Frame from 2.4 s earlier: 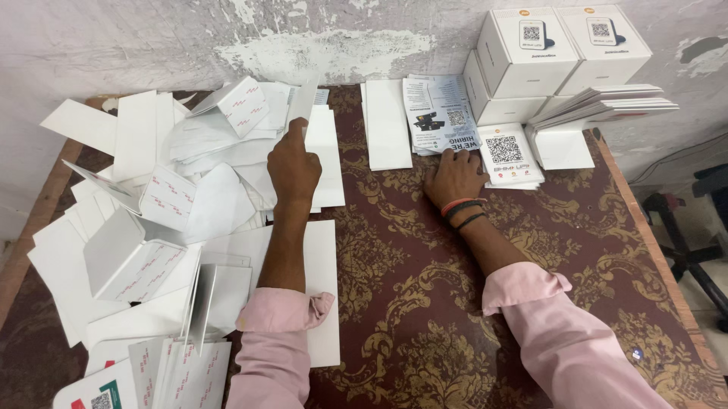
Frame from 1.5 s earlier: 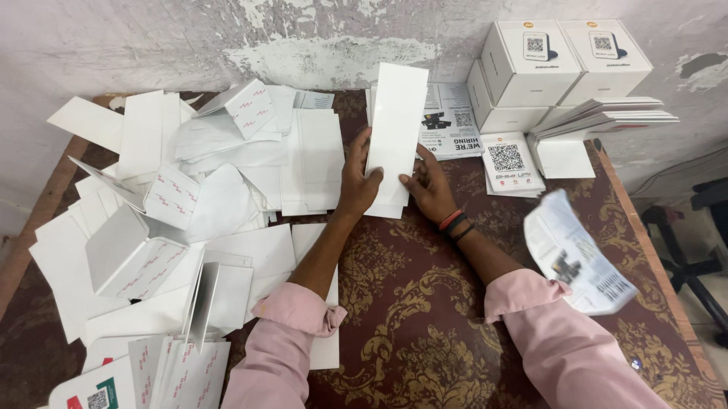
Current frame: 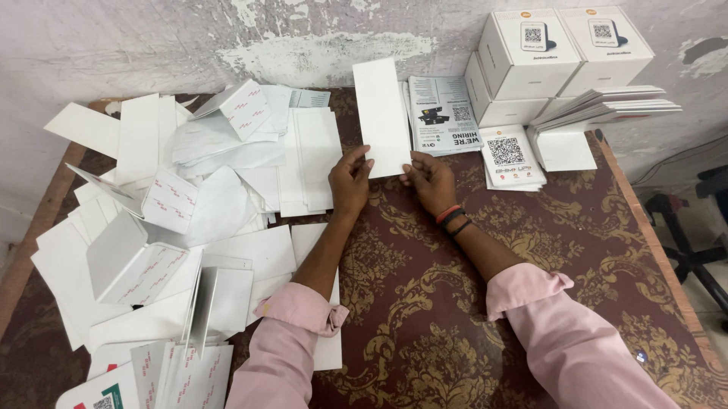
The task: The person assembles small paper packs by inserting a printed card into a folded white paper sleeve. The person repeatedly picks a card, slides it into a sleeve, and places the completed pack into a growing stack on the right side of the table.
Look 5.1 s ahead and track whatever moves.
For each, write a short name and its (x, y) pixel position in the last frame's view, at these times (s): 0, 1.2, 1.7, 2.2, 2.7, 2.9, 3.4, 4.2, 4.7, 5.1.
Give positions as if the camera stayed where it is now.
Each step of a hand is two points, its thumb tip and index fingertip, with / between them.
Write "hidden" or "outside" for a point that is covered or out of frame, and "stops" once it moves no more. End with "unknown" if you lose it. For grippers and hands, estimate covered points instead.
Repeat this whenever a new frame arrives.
long white paper sleeve: (318, 157) (318, 157) (318, 157) (318, 157) (331, 142) (333, 141) (333, 159) (355, 175) (347, 179) (347, 174)
left hand: (373, 161)/(367, 146) (382, 172)/(370, 150) (379, 173)/(374, 159) (365, 172)/(338, 152) (347, 171)/(328, 145) (347, 172)/(329, 139) (346, 179)/(315, 133) (378, 184)/(335, 143) (372, 191)/(340, 136) (374, 189)/(352, 144)
right hand: (407, 167)/(408, 154) (402, 172)/(412, 158) (400, 171)/(405, 156) (400, 174)/(405, 161) (405, 170)/(405, 160) (406, 171)/(406, 160) (405, 171)/(405, 161) (403, 171)/(403, 162) (382, 197)/(386, 186) (360, 226)/(377, 182)

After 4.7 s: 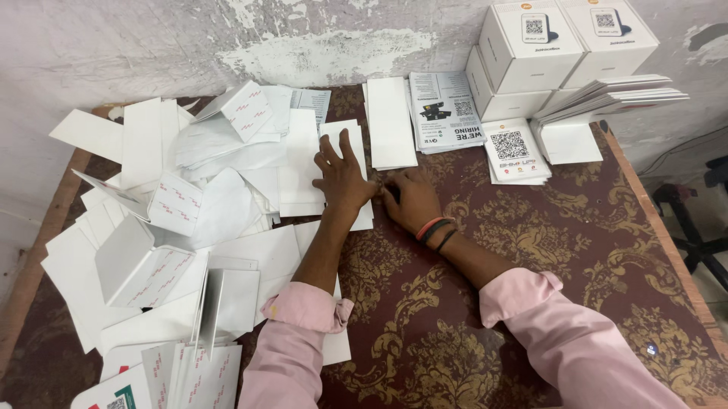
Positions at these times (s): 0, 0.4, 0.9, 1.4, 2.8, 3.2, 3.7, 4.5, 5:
long white paper sleeve: (347, 170) (345, 165) (355, 163) (400, 154) (405, 157) (404, 158) (404, 160) (408, 151) (411, 145)
long white paper sleeve: hidden hidden hidden (343, 127) (351, 161) (352, 162) (354, 179) (349, 168) (349, 168)
left hand: (375, 186)/(342, 131) (377, 184)/(354, 138) (333, 158)/(323, 130) (375, 149)/(364, 140) (370, 174)/(323, 148) (369, 172)/(324, 149) (378, 160)/(338, 143) (339, 173)/(341, 112) (341, 164)/(342, 97)
right hand: (385, 191)/(389, 180) (363, 221)/(380, 177) (362, 203)/(370, 182) (409, 165)/(405, 157) (412, 166)/(409, 157) (411, 165)/(409, 156) (409, 164)/(406, 157) stops

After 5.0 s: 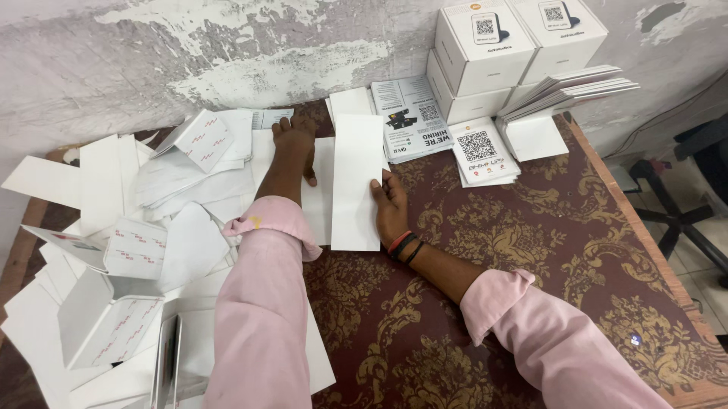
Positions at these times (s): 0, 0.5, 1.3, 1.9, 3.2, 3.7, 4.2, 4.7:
long white paper sleeve: (357, 182) (357, 181) (349, 195) (350, 203) (346, 159) (343, 165) (337, 154) (328, 143)
long white paper sleeve: (321, 191) (321, 191) (321, 191) (321, 191) (297, 127) hidden hidden hidden
left hand: (311, 187)/(306, 120) (312, 184)/(299, 127) (318, 186)/(297, 128) (305, 172)/(286, 156) (325, 180)/(310, 153) (335, 193)/(326, 173) (331, 195)/(324, 186) (335, 191)/(307, 162)
right hand: (374, 183)/(372, 173) (374, 182)/(372, 170) (358, 190)/(362, 181) (358, 195)/(360, 187) (364, 176)/(363, 161) (360, 186)/(360, 168) (356, 193)/(356, 172) (363, 188)/(363, 172)

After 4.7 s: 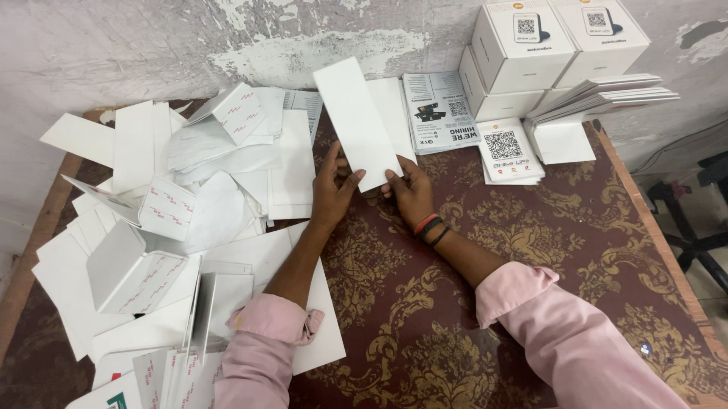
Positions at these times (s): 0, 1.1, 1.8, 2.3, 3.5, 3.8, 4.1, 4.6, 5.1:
long white paper sleeve: (358, 125) (378, 120) (386, 118) (391, 125) stops
long white paper sleeve: (293, 158) (293, 158) (293, 158) (293, 158) (310, 144) (321, 148) (337, 160) (332, 150) (341, 128)
left hand: (362, 172)/(337, 142) (386, 165)/(368, 139) (389, 165)/(371, 142) (388, 166)/(372, 142) (343, 174)/(322, 152) (351, 188)/(333, 158) (364, 193)/(344, 154) (348, 184)/(334, 153) (329, 141)/(325, 134)
right hand: (389, 172)/(390, 156) (401, 166)/(400, 166) (407, 168)/(413, 161) (400, 168)/(415, 163) (401, 170)/(409, 159) (402, 171)/(408, 161) (402, 171)/(408, 161) (402, 171)/(407, 160) (408, 158)/(412, 155)

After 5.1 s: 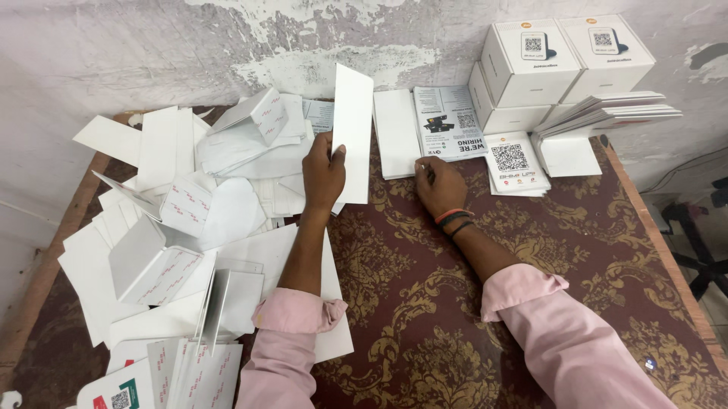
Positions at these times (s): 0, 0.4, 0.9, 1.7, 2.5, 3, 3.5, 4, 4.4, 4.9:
long white paper sleeve: (353, 136) (362, 140) (377, 145) (377, 142) (398, 129) stops
left hand: (342, 148)/(338, 142) (353, 163)/(352, 157) (367, 186)/(358, 168) (362, 189)/(359, 178) (387, 162)/(382, 150) (404, 170)/(383, 152) (405, 170)/(385, 151) (406, 174)/(386, 154) stops
right hand: (417, 167)/(421, 164) (393, 185)/(393, 165) (392, 189)/(396, 176) (392, 190)/(397, 184) (417, 164)/(417, 161) (421, 160)/(421, 156) (418, 165)/(425, 156) (415, 179)/(425, 157) (413, 176)/(423, 160) (414, 175)/(417, 160)

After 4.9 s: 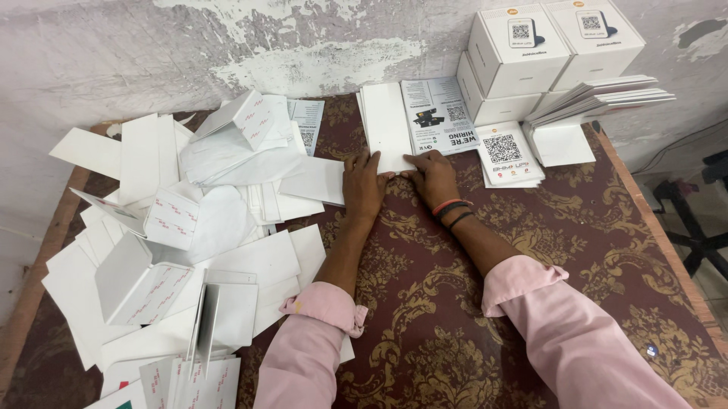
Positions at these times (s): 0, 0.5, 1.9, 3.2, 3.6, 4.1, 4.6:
glossy grey-white sleeve: (313, 180) (314, 185) (349, 209) stops
left hand: (392, 174)/(377, 152) (365, 193)/(354, 173) (351, 214)/(333, 177) (344, 207)/(329, 184) (336, 197)/(330, 190) (337, 190)/(337, 185) (333, 178)/(333, 174)
right hand: (404, 172)/(406, 156) (402, 174)/(409, 157) (372, 259)/(363, 195) (356, 245)/(373, 197) (354, 244)/(371, 198) (353, 243)/(366, 199) (351, 243)/(367, 184)

